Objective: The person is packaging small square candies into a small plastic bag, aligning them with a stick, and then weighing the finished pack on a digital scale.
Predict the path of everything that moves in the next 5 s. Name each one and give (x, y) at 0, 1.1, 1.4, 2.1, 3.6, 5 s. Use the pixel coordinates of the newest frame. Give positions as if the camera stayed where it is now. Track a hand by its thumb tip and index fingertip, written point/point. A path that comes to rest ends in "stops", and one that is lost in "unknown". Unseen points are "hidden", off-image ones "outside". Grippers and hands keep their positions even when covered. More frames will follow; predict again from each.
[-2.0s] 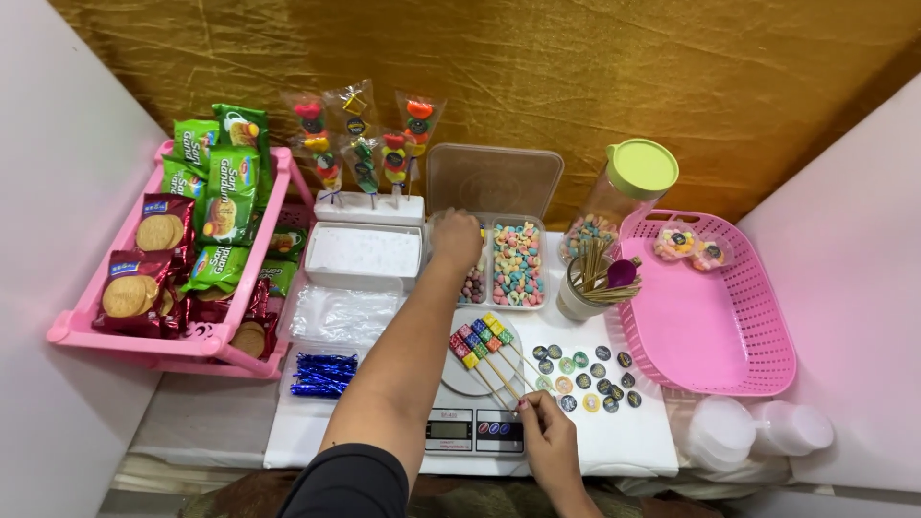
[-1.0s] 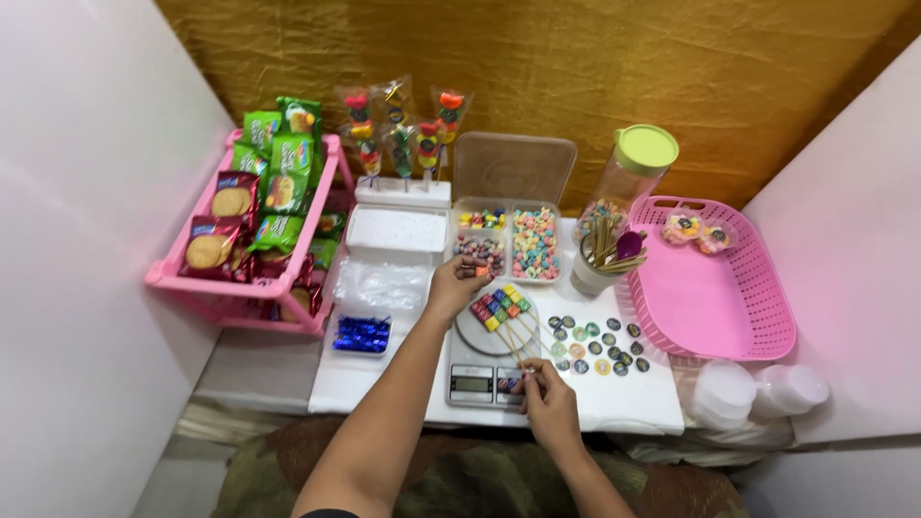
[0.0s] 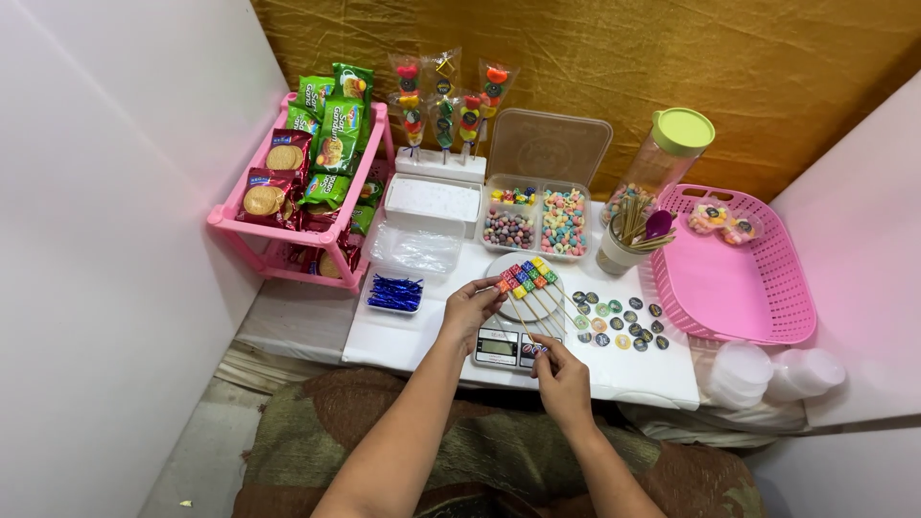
orange square candy: (502, 285) (517, 293) (517, 294) (520, 299) (525, 304) (530, 307)
left hand: (496, 291)/(499, 282) (507, 298)/(512, 290) (506, 294)/(501, 287) (516, 301)/(513, 294) (507, 291)/(508, 294) (525, 309)/(511, 303)

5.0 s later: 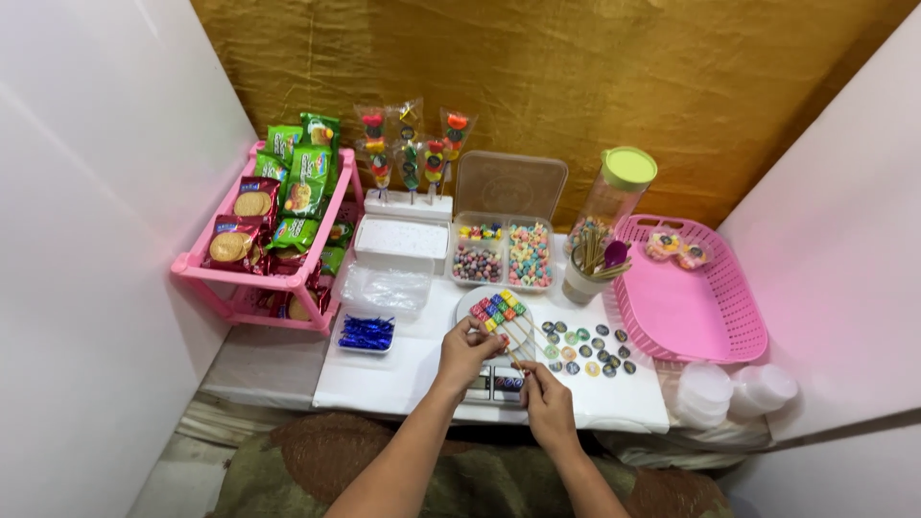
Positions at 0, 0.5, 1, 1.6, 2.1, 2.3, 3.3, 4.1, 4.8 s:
left hand: (499, 341)/(485, 336) (503, 345)/(488, 341) (505, 345)/(487, 341) (511, 346)/(501, 344) (510, 346)/(501, 342) (503, 340)/(497, 339) (481, 316)/(480, 320) (472, 227)/(478, 223) (482, 225)/(480, 219)

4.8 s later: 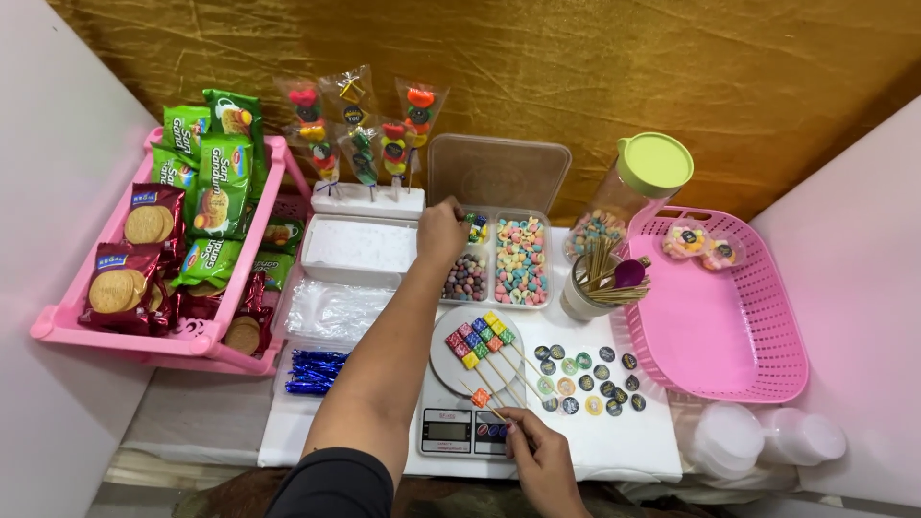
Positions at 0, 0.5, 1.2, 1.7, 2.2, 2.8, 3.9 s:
orange square candy: hidden hidden (464, 219) (465, 313) (465, 372) (472, 386) (476, 388)
left hand: (462, 227)/(460, 221) (450, 226)/(457, 222) (457, 227)/(464, 211) (459, 319)/(460, 308) (458, 377)/(458, 368) (467, 391)/(467, 383) (474, 394)/(469, 382)

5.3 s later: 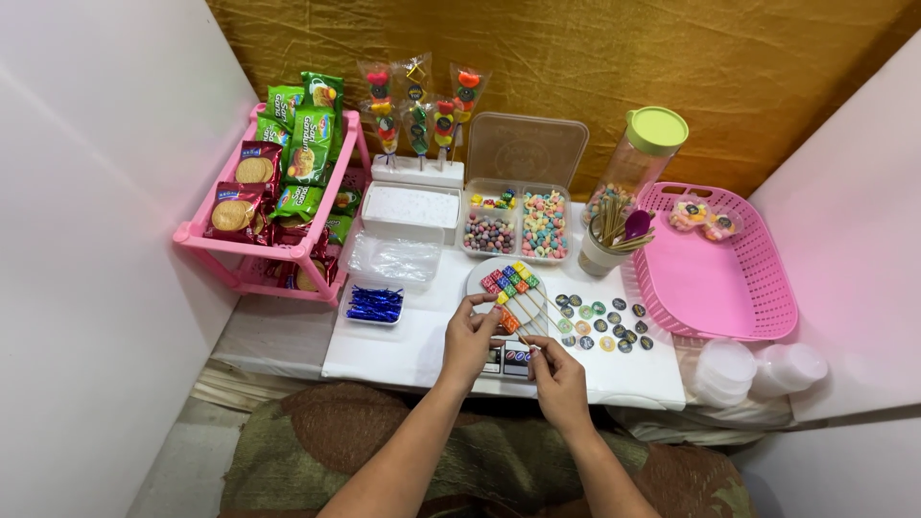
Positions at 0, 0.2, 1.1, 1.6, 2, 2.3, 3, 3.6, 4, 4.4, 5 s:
green square candy: hidden hidden hidden hidden hidden hidden hidden hidden (502, 187) (496, 265) (495, 304)
left hand: (498, 313)/(497, 298) (492, 309)/(495, 300) (510, 319)/(509, 323) (497, 309)/(503, 314) (506, 315)/(505, 318) (503, 309)/(509, 317) (491, 215)/(494, 200) (496, 195)/(499, 187) (499, 197)/(504, 183) (493, 266)/(490, 260) (488, 301)/(484, 303)

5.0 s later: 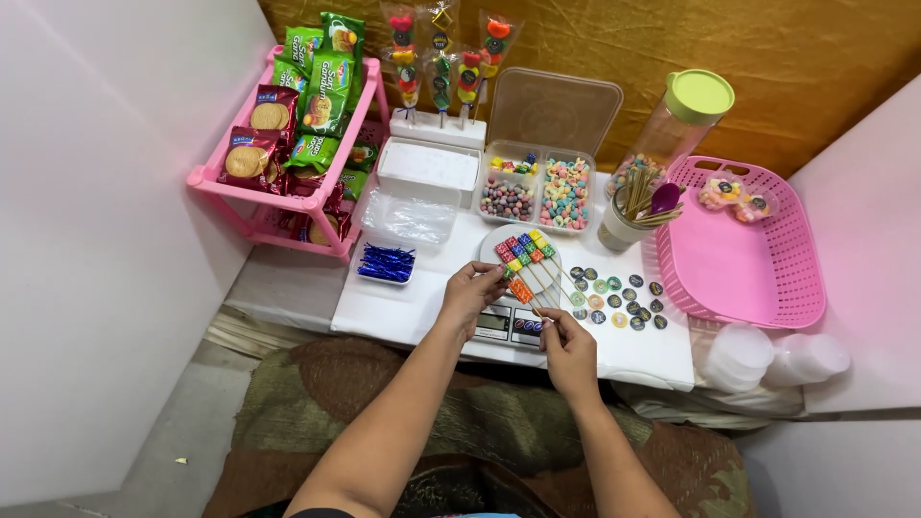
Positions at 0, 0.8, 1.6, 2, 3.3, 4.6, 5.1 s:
wooden skewer stick: (534, 308) (536, 308) (527, 310) (529, 308) (530, 302) (522, 293) (521, 289)
orange square candy: (525, 295) (527, 298) (519, 299) (522, 298) (522, 290) (510, 276) (509, 274)
orange square candy: (518, 286) (520, 290) (512, 291) (515, 290) (514, 282) (503, 269) (502, 267)
green square candy: (508, 272) (512, 280) (505, 282) (509, 280) (507, 272) (494, 261) (494, 258)
left hand: (501, 269)/(496, 270) (510, 279)/(503, 278) (503, 279)/(495, 274) (505, 274)/(497, 263) (520, 294)/(504, 269) (505, 301)/(513, 282) (522, 296)/(527, 272)
right hand: (549, 325)/(535, 313) (550, 325)/(536, 311) (541, 328)/(526, 307) (544, 326)/(527, 304) (539, 326)/(526, 304) (539, 332)/(529, 307) (530, 320)/(531, 289)

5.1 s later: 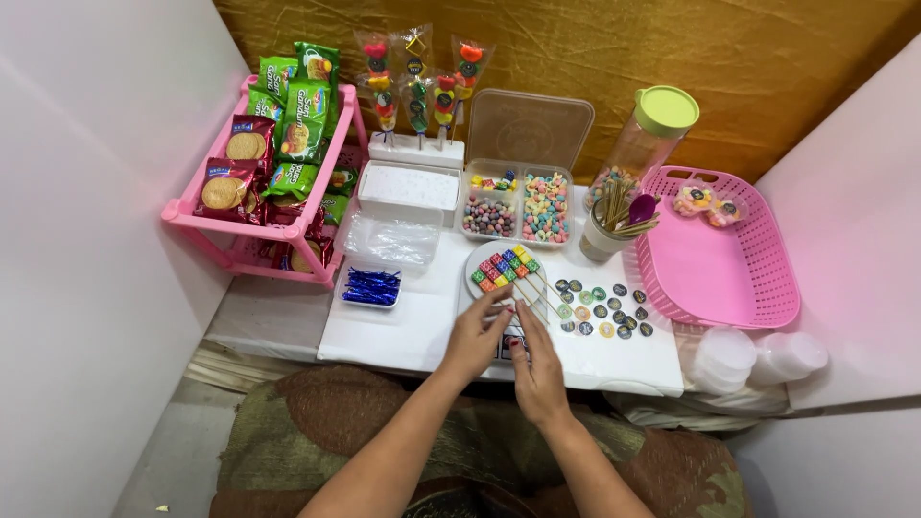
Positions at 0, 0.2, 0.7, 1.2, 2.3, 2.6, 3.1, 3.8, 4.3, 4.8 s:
small clear plastic bag: hidden hidden hidden (395, 242) (413, 221) (508, 296) (522, 305) (495, 335) (443, 309) (437, 303)
left hand: (507, 314)/(511, 289) (527, 327)/(530, 298) (570, 401)/(577, 353) (420, 261)/(415, 231) (408, 206)/(416, 206) (487, 295)/(499, 291) (507, 313)/(497, 286) (491, 310)/(485, 318) (449, 309)/(442, 315) (441, 303)/(436, 307)
right hand: (516, 338)/(515, 306) (528, 338)/(524, 299) (593, 318)/(587, 281) (568, 318)/(547, 320) (556, 323)/(542, 319) (559, 326)/(535, 339) (551, 326)/(550, 323) (519, 339)/(518, 340) (529, 336)/(529, 330) (532, 335)/(535, 333)

